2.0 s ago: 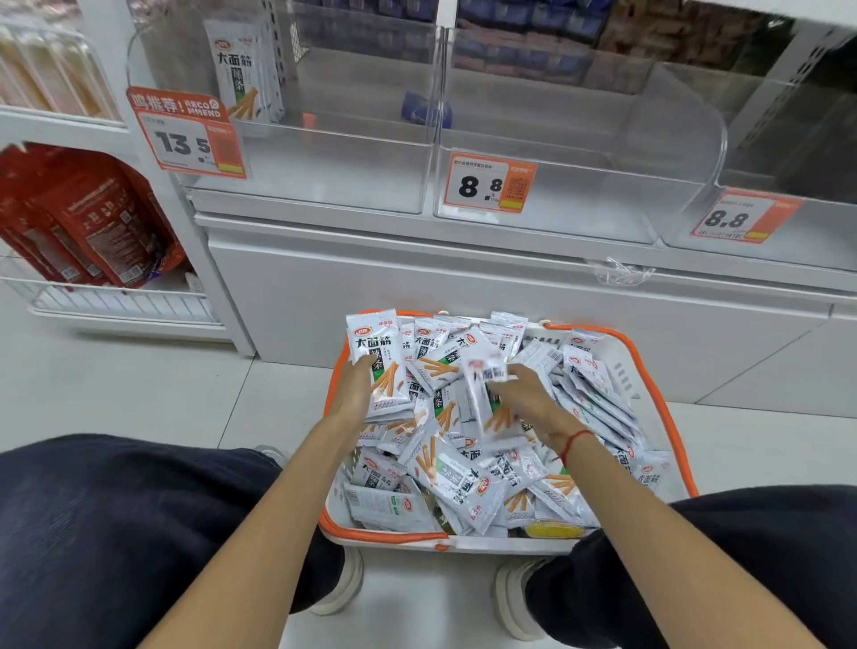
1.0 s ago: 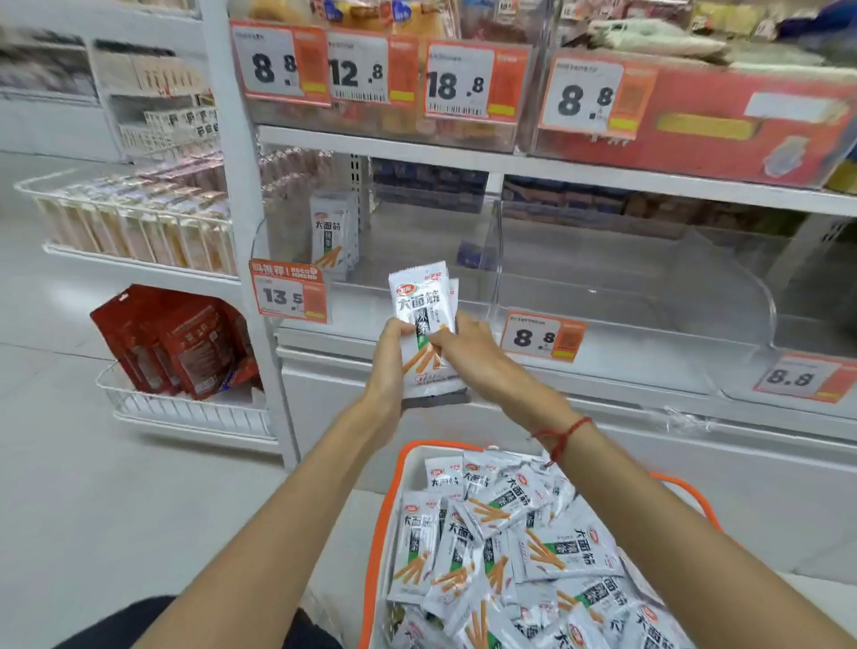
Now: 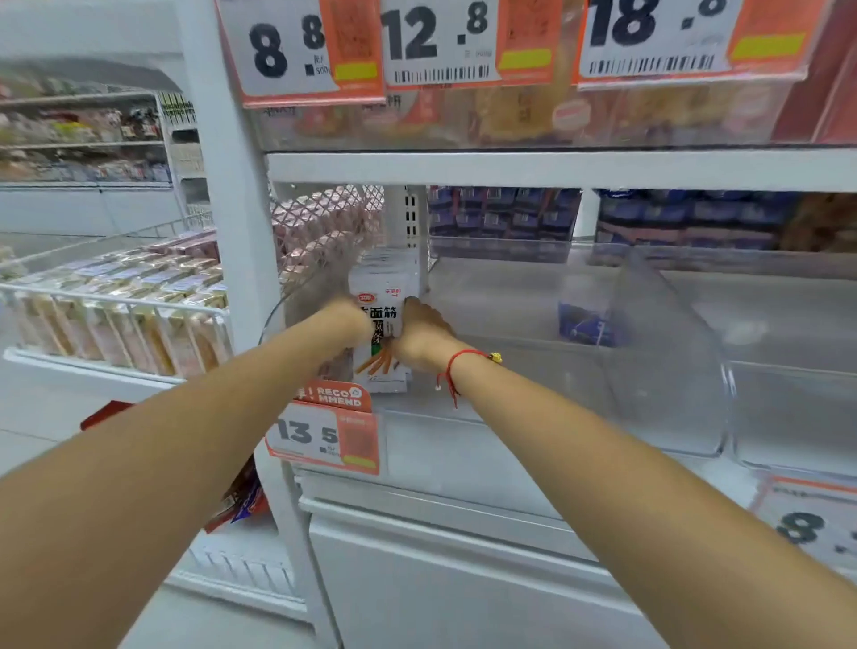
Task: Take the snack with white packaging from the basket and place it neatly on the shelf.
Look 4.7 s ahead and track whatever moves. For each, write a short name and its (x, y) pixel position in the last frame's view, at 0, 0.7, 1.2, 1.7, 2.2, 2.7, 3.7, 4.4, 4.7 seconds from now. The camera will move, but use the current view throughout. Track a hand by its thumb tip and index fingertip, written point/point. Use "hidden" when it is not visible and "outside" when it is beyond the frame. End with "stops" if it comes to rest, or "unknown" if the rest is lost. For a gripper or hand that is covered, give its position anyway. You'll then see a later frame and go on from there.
stack of white snack packets: (380, 328) (369, 336) (367, 315) stops
left hand: (362, 326)/(358, 325) (346, 356)/(366, 357) (408, 333)/(405, 326) outside outside outside outside outside outside
right hand: (380, 346)/(392, 324) (391, 366)/(384, 346) (449, 343)/(446, 323) outside outside outside outside outside outside

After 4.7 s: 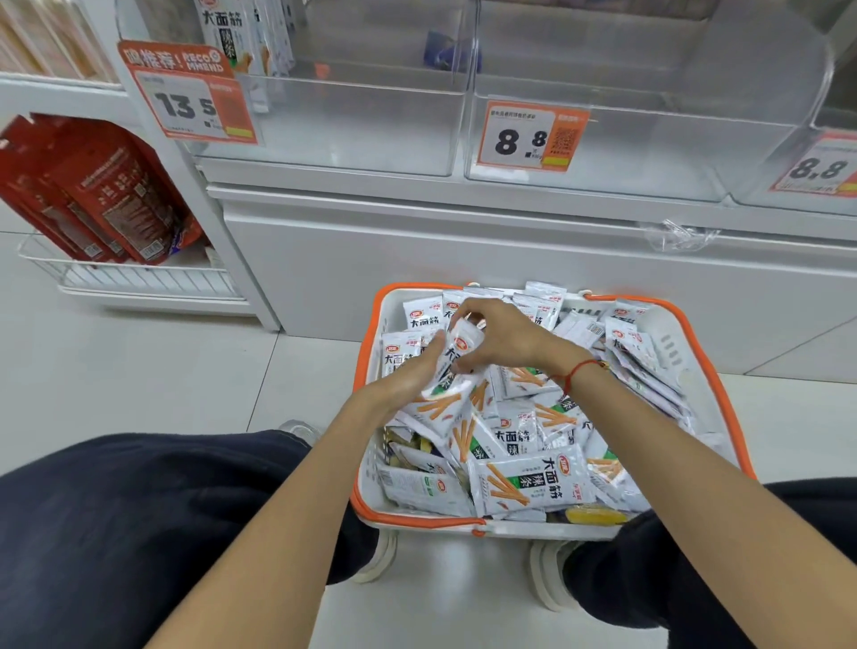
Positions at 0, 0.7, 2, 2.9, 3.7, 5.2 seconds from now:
stack of white snack packets: (439, 381) (441, 386) (431, 370) (427, 287) outside (231, 42)
left hand: (446, 328)/(444, 339) (447, 374)/(428, 354) (435, 352)/(427, 345) (412, 277)/(436, 287) outside (206, 62)/outside
right hand: (451, 367)/(448, 328) (537, 460)/(530, 445) (551, 382)/(534, 334) (451, 272)/(449, 278) outside (215, 88)/(257, 86)

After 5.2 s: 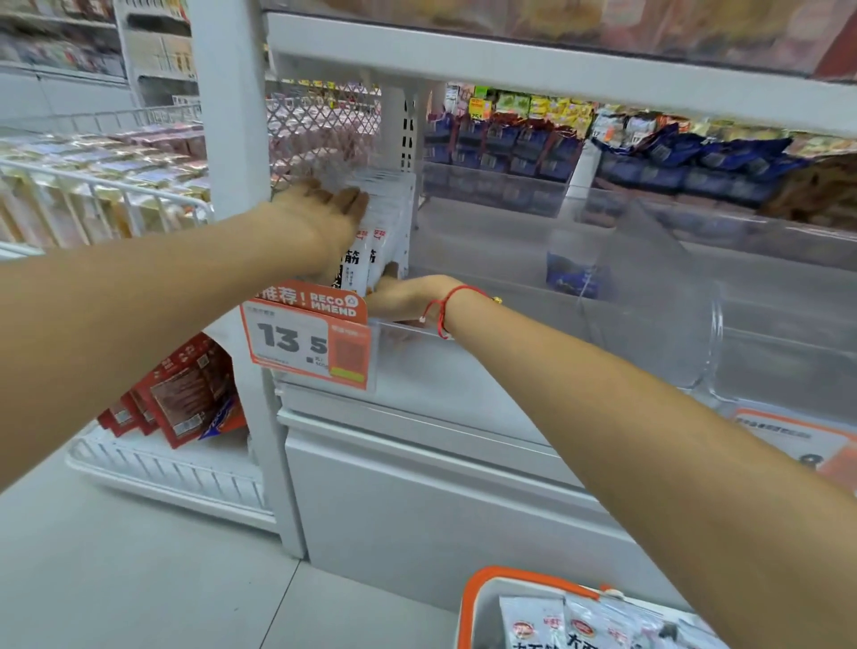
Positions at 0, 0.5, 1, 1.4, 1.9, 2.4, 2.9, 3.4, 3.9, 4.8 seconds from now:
left hand: (326, 275)/(363, 182) (322, 251)/(335, 222) (347, 253)/(345, 259) (459, 334)/(467, 334) outside outside outside outside outside outside

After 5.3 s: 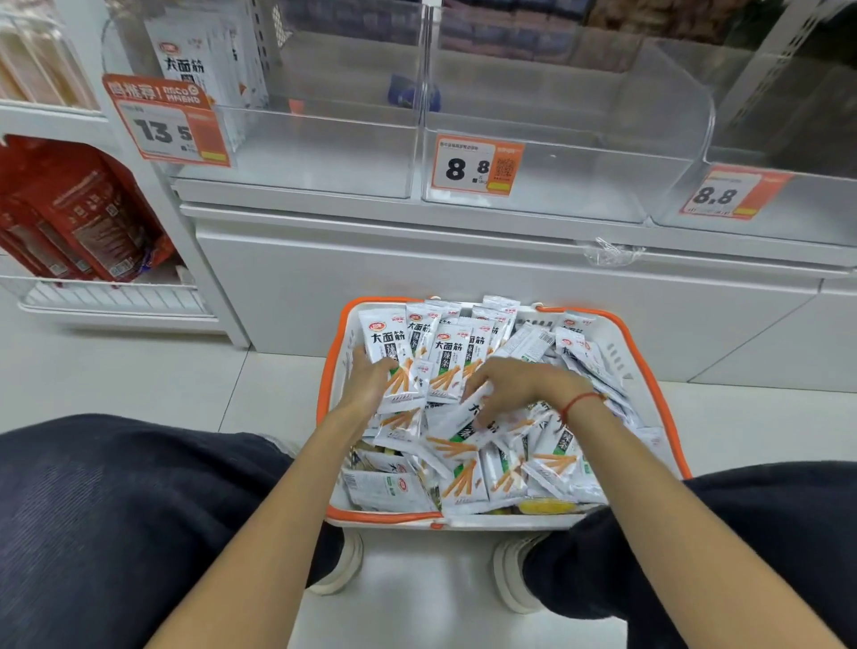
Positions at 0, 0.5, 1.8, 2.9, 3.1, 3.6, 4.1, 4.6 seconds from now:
stack of white snack packets: (392, 359) (435, 398) (410, 303) (187, 29) (198, 63) (194, 86) (199, 87) (179, 68)
left hand: (394, 358)/(381, 342) (438, 364)/(430, 365) (399, 294)/(428, 295) (180, 38)/outside (178, 72)/(137, 15) (155, 68)/outside (163, 70)/(189, 5) (206, 49)/(212, 19)
right hand: (471, 425)/(460, 400) (432, 371)/(439, 330) (410, 293)/(417, 259) (204, 61)/(204, 26) (198, 109)/(217, 103) (214, 128)/(208, 133) (211, 78)/(203, 69) (262, 83)/(258, 85)

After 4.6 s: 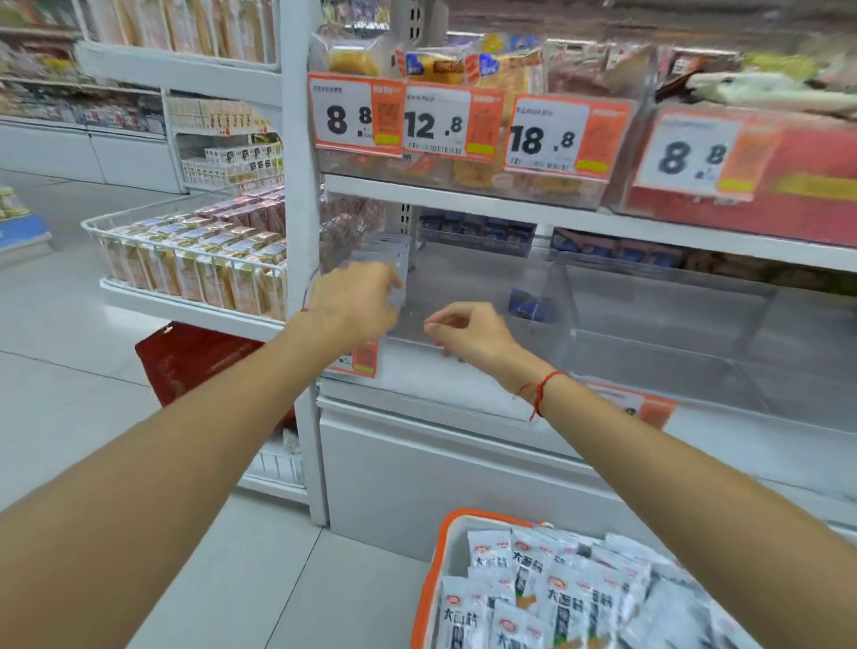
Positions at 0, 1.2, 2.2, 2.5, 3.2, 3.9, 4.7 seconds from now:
stack of white snack packets: hidden outside outside (522, 634) (507, 638) (525, 631) (534, 590)
left hand: (391, 302)/(399, 278) outside outside/(474, 628) (514, 630)/(501, 600) (509, 610)/(504, 604) (524, 618)/(534, 597) (527, 564)/(550, 564)
right hand: (428, 328)/(424, 328) outside outside/(592, 643) (584, 646)/outside (576, 613)/(577, 602) (637, 595)/(634, 583) (544, 585)/(527, 565)

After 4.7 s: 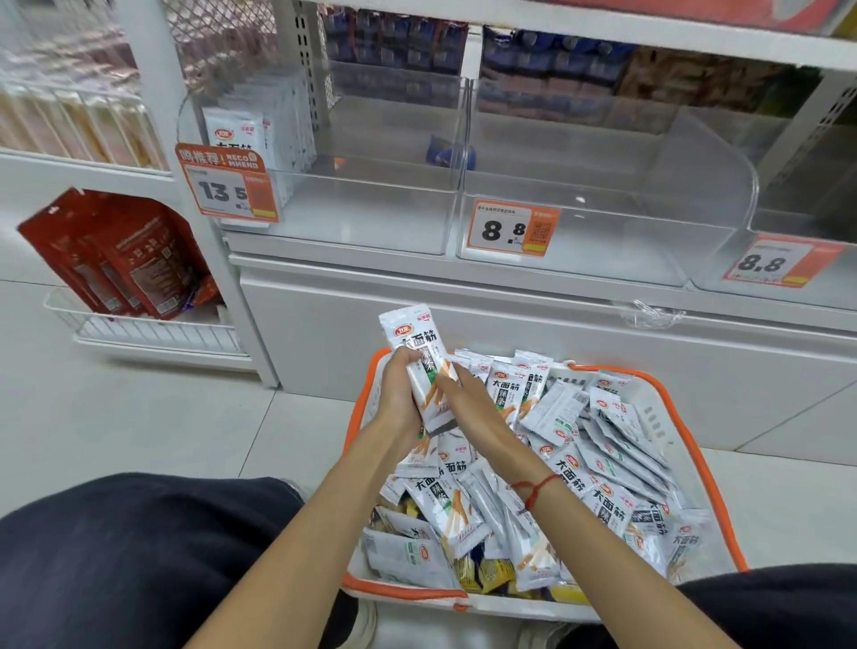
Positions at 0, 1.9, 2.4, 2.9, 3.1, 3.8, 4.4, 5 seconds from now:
stack of white snack packets: (422, 367) (341, 129) (330, 123) stops
white snack packet: hidden hidden hidden hidden hidden (411, 424) (422, 417) (424, 395)
left hand: (426, 358)/(445, 356) (327, 119)/(341, 132) (320, 127)/(319, 132) (329, 121)/(335, 128) (326, 117)/(341, 133) (384, 233)/(392, 238) (419, 428)/(410, 410) (436, 396)/(402, 390)
right hand: (437, 369)/(424, 357) (341, 143)/(355, 134) (346, 141)/(352, 129) (342, 146)/(351, 137) (343, 143)/(351, 140) (437, 274)/(427, 276) (502, 430)/(504, 407) (501, 411)/(544, 387)

